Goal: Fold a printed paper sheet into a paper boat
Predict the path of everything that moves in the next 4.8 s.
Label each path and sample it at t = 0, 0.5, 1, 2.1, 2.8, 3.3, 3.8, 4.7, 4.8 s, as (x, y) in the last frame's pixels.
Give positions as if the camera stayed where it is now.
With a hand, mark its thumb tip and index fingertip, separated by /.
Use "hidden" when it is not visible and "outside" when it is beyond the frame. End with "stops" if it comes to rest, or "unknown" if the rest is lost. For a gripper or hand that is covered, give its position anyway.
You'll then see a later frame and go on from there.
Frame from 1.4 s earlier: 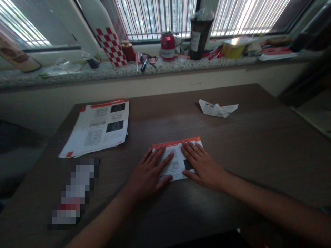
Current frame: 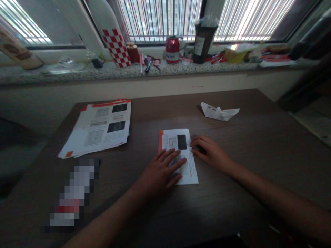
folded printed paper sheet: (177, 156) (178, 156) (178, 157) (182, 162) (184, 163) (182, 161) stops
right hand: (193, 151)/(190, 148) (190, 137)/(191, 138) (190, 128)/(189, 129) (187, 143)/(189, 142) (198, 144)/(198, 142) (202, 144)/(202, 139) stops

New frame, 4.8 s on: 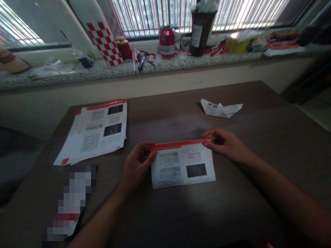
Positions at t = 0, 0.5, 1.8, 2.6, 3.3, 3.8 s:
right hand: (204, 145)/(202, 138) (204, 139)/(205, 141) (202, 142)/(203, 144) (202, 142)/(200, 141) (202, 142)/(200, 141) (201, 142)/(198, 138)

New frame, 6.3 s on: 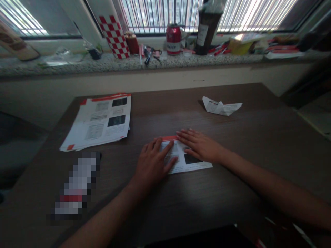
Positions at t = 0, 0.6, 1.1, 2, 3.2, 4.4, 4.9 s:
left hand: (175, 157)/(174, 142) (187, 181)/(190, 166) (197, 192)/(201, 172) (175, 180)/(183, 170) (164, 174)/(174, 170) (160, 164)/(169, 158) (151, 155)/(161, 154)

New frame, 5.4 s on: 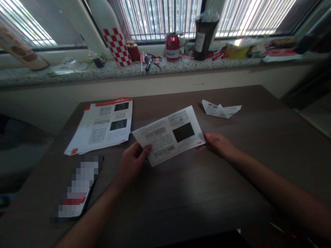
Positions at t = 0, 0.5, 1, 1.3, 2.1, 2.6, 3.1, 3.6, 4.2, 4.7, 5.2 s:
folded printed paper sheet: (170, 136) (173, 142) (175, 142) (174, 141) (174, 141) (174, 141) (173, 153) (172, 166) (177, 167) (184, 163) (187, 168)
left hand: (151, 146)/(151, 143) (154, 147)/(154, 146) (154, 149)/(153, 146) (153, 147)/(152, 146) (153, 147)/(152, 146) (153, 148)/(152, 146) (149, 144)/(149, 139) (168, 148)/(168, 152) (169, 151)/(170, 156) (173, 151)/(173, 156) (174, 144)/(174, 146)
right hand: (204, 133)/(193, 142) (197, 142)/(197, 147) (198, 142)/(198, 148) (197, 143)/(198, 149) (197, 143)/(197, 148) (198, 144)/(198, 149) (199, 150)/(199, 155) (198, 159)/(199, 164) (202, 154)/(201, 160) (204, 141)/(200, 146) (201, 141)/(201, 149)

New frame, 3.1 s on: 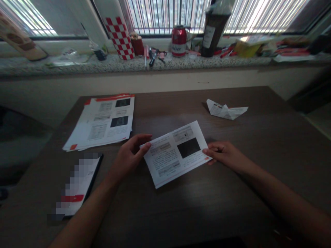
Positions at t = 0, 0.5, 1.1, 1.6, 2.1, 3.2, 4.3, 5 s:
folded printed paper sheet: (176, 153) (174, 167) (179, 168) (187, 164) (189, 170) (194, 170) (193, 180) (198, 165)
left hand: (151, 143)/(151, 137) (170, 148)/(170, 152) (171, 151)/(172, 156) (175, 152)/(175, 156) (177, 144)/(177, 146) (173, 143)/(173, 144) (182, 156)/(182, 161) (181, 158)/(181, 162)
right hand: (202, 151)/(202, 157) (202, 160)/(202, 166) (205, 156)/(204, 161) (208, 142)/(204, 147) (205, 143)/(205, 151) (207, 142)/(208, 152) (196, 148)/(195, 152) (207, 136)/(206, 141)

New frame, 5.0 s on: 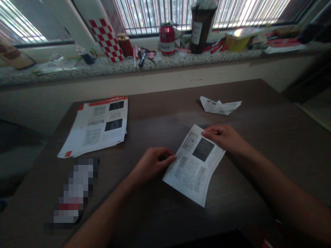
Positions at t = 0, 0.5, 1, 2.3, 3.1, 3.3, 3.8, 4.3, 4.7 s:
folded printed paper sheet: (194, 163) (190, 154) (186, 157) (184, 157) (183, 157) (183, 158) (184, 155) (176, 138) (175, 138)
left hand: (177, 157)/(177, 161) (168, 148)/(168, 153) (176, 158)/(181, 144) (177, 160)/(179, 143) (169, 158)/(169, 139) (171, 161)/(175, 145) (178, 171)/(183, 155) (172, 167)/(177, 149) (168, 162)/(173, 151)
right hand: (202, 133)/(201, 138) (203, 131)/(203, 136) (194, 139)/(189, 128) (188, 143)/(187, 125) (188, 143)/(188, 124) (188, 143)/(187, 125) (190, 141)/(184, 126) (192, 163)/(182, 146) (192, 163)/(182, 147)

